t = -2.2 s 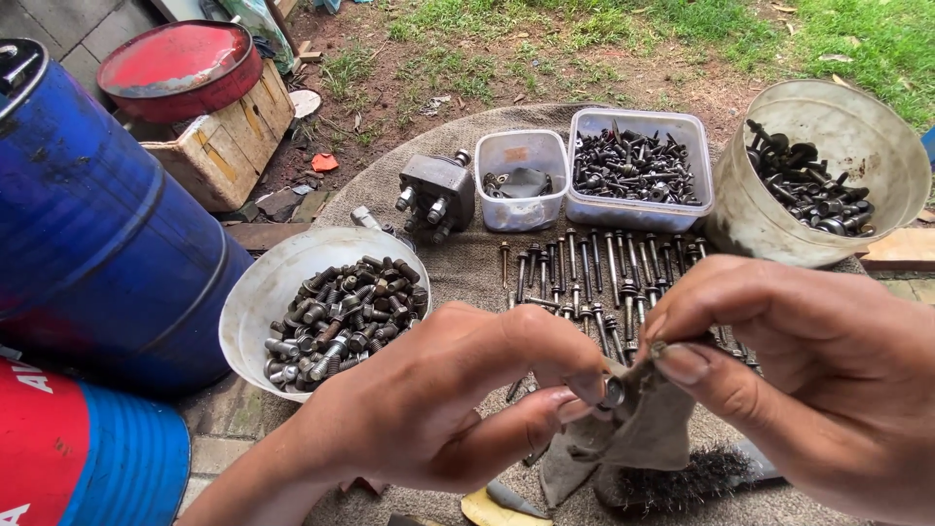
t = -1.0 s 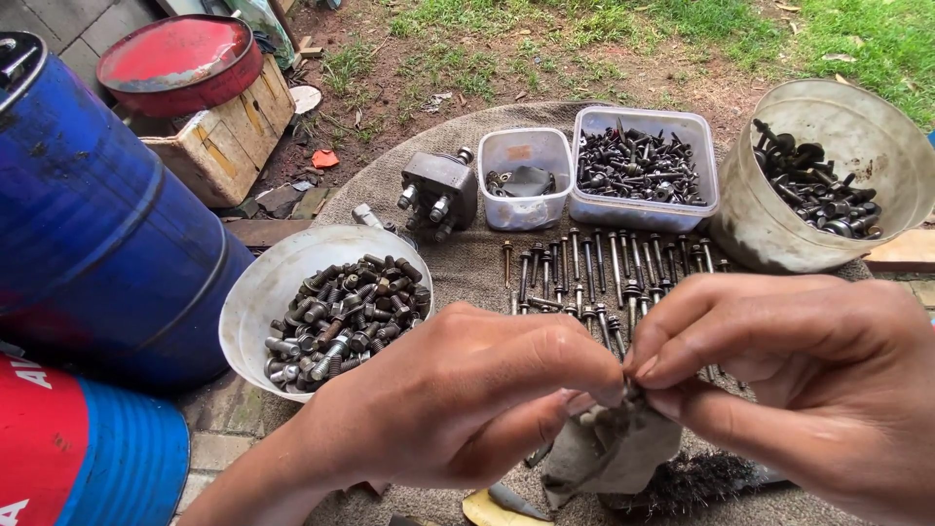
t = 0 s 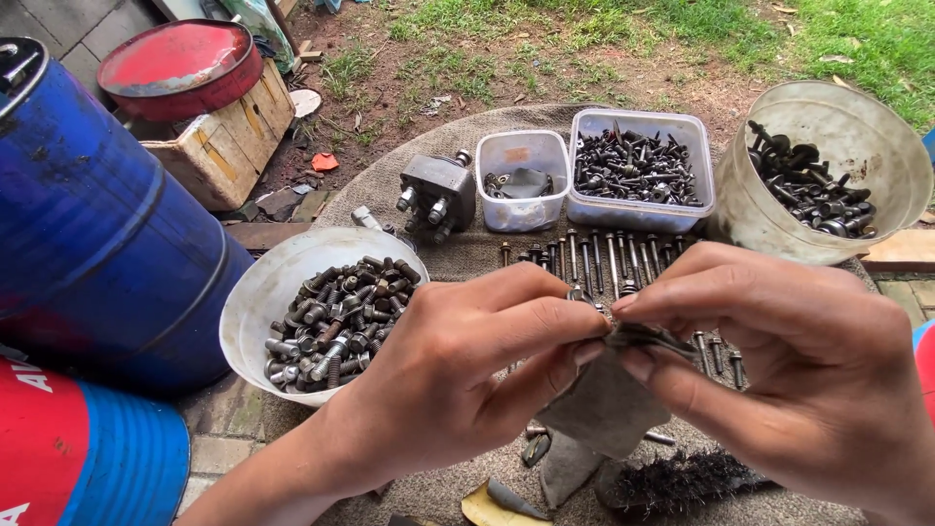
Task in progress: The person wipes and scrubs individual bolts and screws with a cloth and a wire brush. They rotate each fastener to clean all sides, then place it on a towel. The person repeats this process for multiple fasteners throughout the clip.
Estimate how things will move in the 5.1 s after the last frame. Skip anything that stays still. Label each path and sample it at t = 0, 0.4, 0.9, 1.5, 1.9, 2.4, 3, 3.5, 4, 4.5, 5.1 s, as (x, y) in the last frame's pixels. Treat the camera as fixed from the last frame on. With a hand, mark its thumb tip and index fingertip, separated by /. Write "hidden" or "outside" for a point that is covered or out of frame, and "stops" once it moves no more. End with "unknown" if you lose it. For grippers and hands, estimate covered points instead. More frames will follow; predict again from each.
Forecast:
short steel bolt: (605, 320) (606, 332) (607, 348) (608, 371) (614, 399) (618, 391) (613, 393) (620, 402) hidden hidden (626, 393)
grey cleaning cloth: (611, 394) (636, 359) (646, 373) (651, 398) (651, 393) (657, 403) (662, 408) (664, 425) (663, 429) (654, 414) (655, 426)
left hand: (585, 348)/(602, 327) (585, 344)/(588, 336) (596, 366)/(597, 356) (580, 398)/(591, 386) (588, 406)/(609, 382) (569, 399)/(632, 361) (595, 411)/(600, 379) (583, 401)/(629, 372) (598, 403)/(659, 373) (601, 391)/(652, 375) (605, 392)/(615, 367)
right hand: (626, 361)/(617, 315) (697, 315)/(706, 297) (613, 387)/(618, 349) (663, 403)/(675, 360) (627, 383)/(625, 376) (641, 371)/(648, 367) (632, 389)/(630, 396) (643, 388)/(642, 380) (641, 389)/(640, 399) (616, 412)/(657, 415) (630, 388)/(631, 390)

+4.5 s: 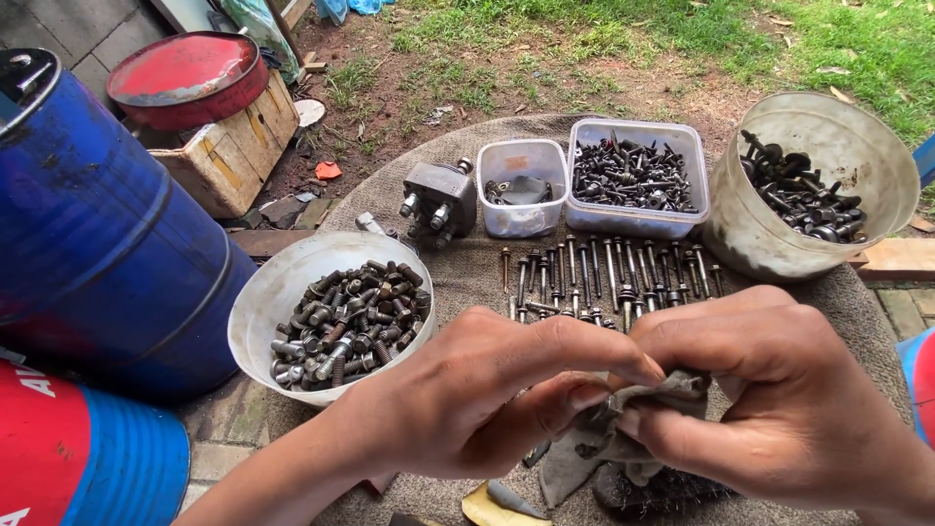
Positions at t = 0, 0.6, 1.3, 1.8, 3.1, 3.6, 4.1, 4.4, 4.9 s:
grey cleaning cloth: (646, 409) (647, 421) (650, 430) (631, 441) (632, 431) (643, 416) (629, 409) (644, 407) (644, 401)
left hand: (595, 386)/(642, 369) (598, 386)/(607, 362) (589, 399)/(597, 383) (608, 428)/(542, 413) (603, 389)/(564, 388) (606, 402)/(570, 400) (581, 363)/(578, 362) (581, 363)/(582, 363) (591, 368)/(575, 369)
right hand: (609, 408)/(649, 410) (623, 385)/(625, 388) (634, 406)/(638, 411) (618, 429)/(630, 442) (617, 399)/(605, 401) (617, 399)/(627, 416) (644, 383)/(619, 367) (643, 390)/(629, 384) (608, 384)/(614, 364)

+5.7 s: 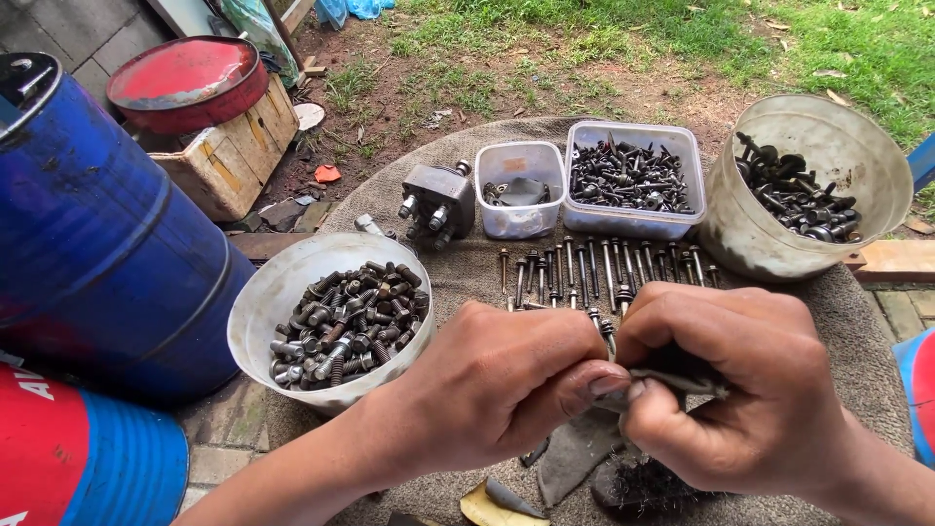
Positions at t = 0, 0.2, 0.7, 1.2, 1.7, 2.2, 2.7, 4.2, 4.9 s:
grey cleaning cloth: (650, 387) (640, 392) (619, 405) (598, 390) (616, 410) (611, 423) (613, 415) (618, 415) (637, 404)
left hand: (607, 378)/(573, 379) (594, 370)/(585, 367) (589, 373)/(585, 370) (564, 333)/(564, 339) (583, 375)/(595, 360) (589, 386)/(597, 378) (589, 377)/(599, 368) (602, 389)/(574, 382) (610, 403)/(608, 385)
right hand: (634, 367)/(634, 369) (614, 376)/(617, 374) (610, 380)/(612, 388) (623, 358)/(636, 365) (620, 393)/(613, 358) (633, 417)/(622, 381) (629, 383)/(613, 367) (635, 390)/(641, 386) (651, 379)/(670, 386)

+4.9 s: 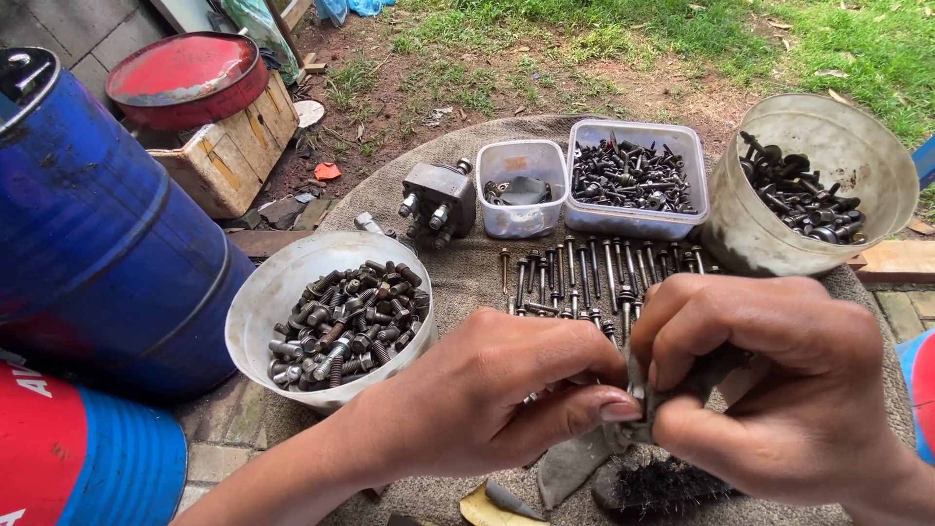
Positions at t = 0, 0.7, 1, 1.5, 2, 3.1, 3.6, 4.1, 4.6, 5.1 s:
short steel bolt: hidden (610, 335) (612, 311) (596, 349) (612, 377) (592, 380) (610, 365) (597, 337) (593, 334) (558, 302)
grey cleaning cloth: (643, 409) (628, 367) (623, 360) (651, 358) (638, 407) (614, 386) (631, 332) (565, 399) stops
left hand: (616, 408)/(614, 390) (591, 365)/(611, 326) (602, 345)/(594, 315) (597, 380)/(577, 334) (599, 404)/(596, 363) (585, 394)/(557, 399) (598, 389)/(583, 375) (575, 360)/(572, 350) (582, 348)/(576, 334) (551, 316)/(550, 302)
right hand: (657, 383)/(677, 391) (636, 332)/(647, 320) (649, 323)/(660, 303) (691, 312)/(706, 285) (646, 401)/(638, 350) (619, 324)/(610, 347) (650, 257)/(633, 271) (602, 377)/(600, 307) (607, 354)/(595, 326) (535, 407)/(541, 406)

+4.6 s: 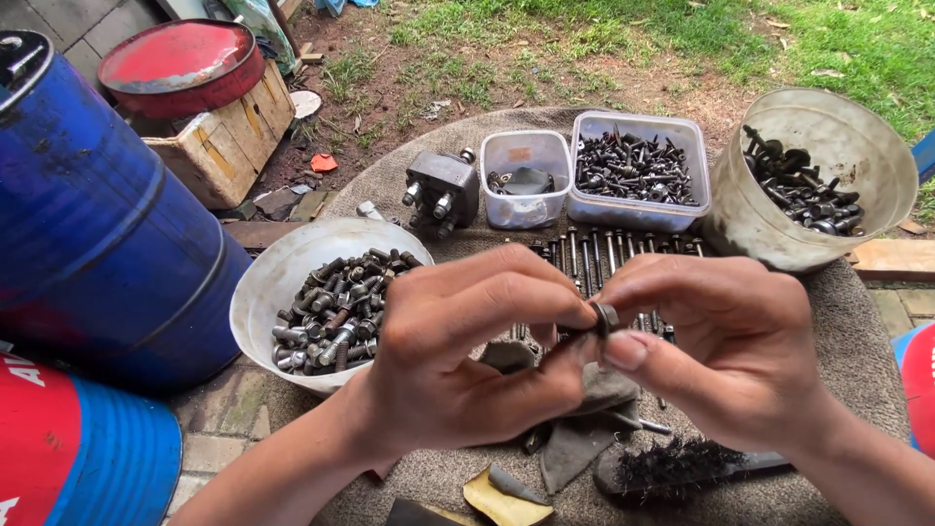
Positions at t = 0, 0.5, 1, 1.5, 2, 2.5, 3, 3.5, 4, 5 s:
short steel bolt: (600, 320) (567, 287) (592, 364) (582, 308) (587, 307) (594, 301) (595, 328) (590, 337) (608, 310) (607, 273)
small folded dark sandpaper piece: (535, 438) hidden hidden hidden (604, 334) (612, 325) (618, 333) (627, 335) (620, 320) (622, 291)
left hand: (592, 332)/(587, 318) (560, 301)/(560, 286) (575, 355)/(577, 360) (561, 317)/(568, 314) (574, 318)/(573, 308) (574, 312)/(588, 315) (597, 332)/(596, 315) (590, 361)/(584, 329) (589, 323)/(604, 295) (592, 284)/(593, 269)
right hand: (613, 340)/(601, 313) (536, 395)/(542, 394) (529, 458)/(510, 398) (577, 379)/(577, 378) (603, 366)/(609, 331) (601, 362)/(603, 324) (600, 372)/(613, 342) (628, 354)/(620, 324) (634, 336)/(616, 292) (630, 298)/(649, 293)

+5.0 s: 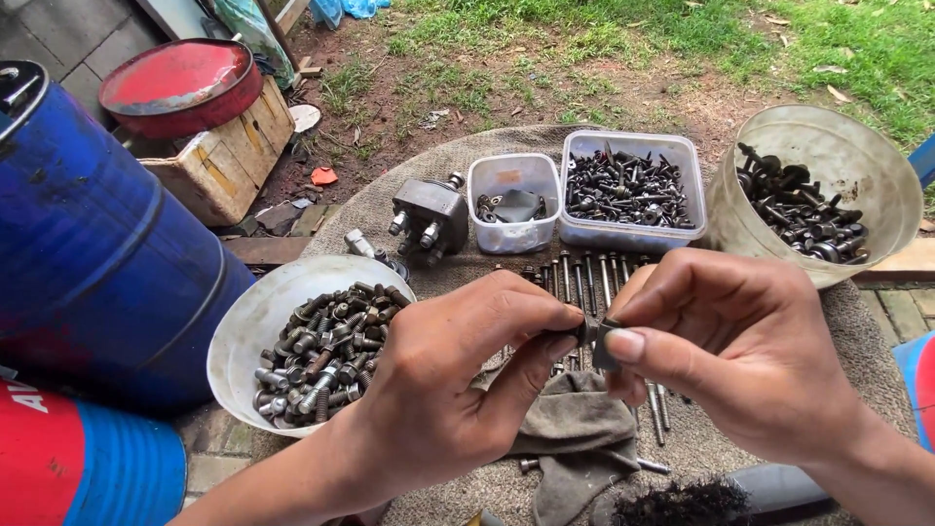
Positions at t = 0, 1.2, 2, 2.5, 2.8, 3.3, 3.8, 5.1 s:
short steel bolt: (586, 330) (591, 345) (592, 351) (587, 352) (587, 351) (591, 355) (589, 358) (593, 364)
small folded dark sandpaper piece: (605, 345) (618, 346) (613, 355) (612, 362) (614, 365) (619, 358) (608, 374) (617, 375)
left hand: (571, 342)/(571, 326) (568, 351)/(584, 332) (569, 357)/(585, 337) (566, 362)/(577, 338) (570, 358)/(577, 339) (574, 364)/(582, 344) (575, 366)/(581, 347) (578, 374)/(584, 352)
right hand: (616, 348)/(636, 341) (625, 342)/(657, 348) (621, 351)/(651, 354) (619, 362)/(651, 366) (620, 365)/(655, 375) (621, 354)/(659, 364) (613, 375)/(650, 378) (622, 374)/(660, 377)

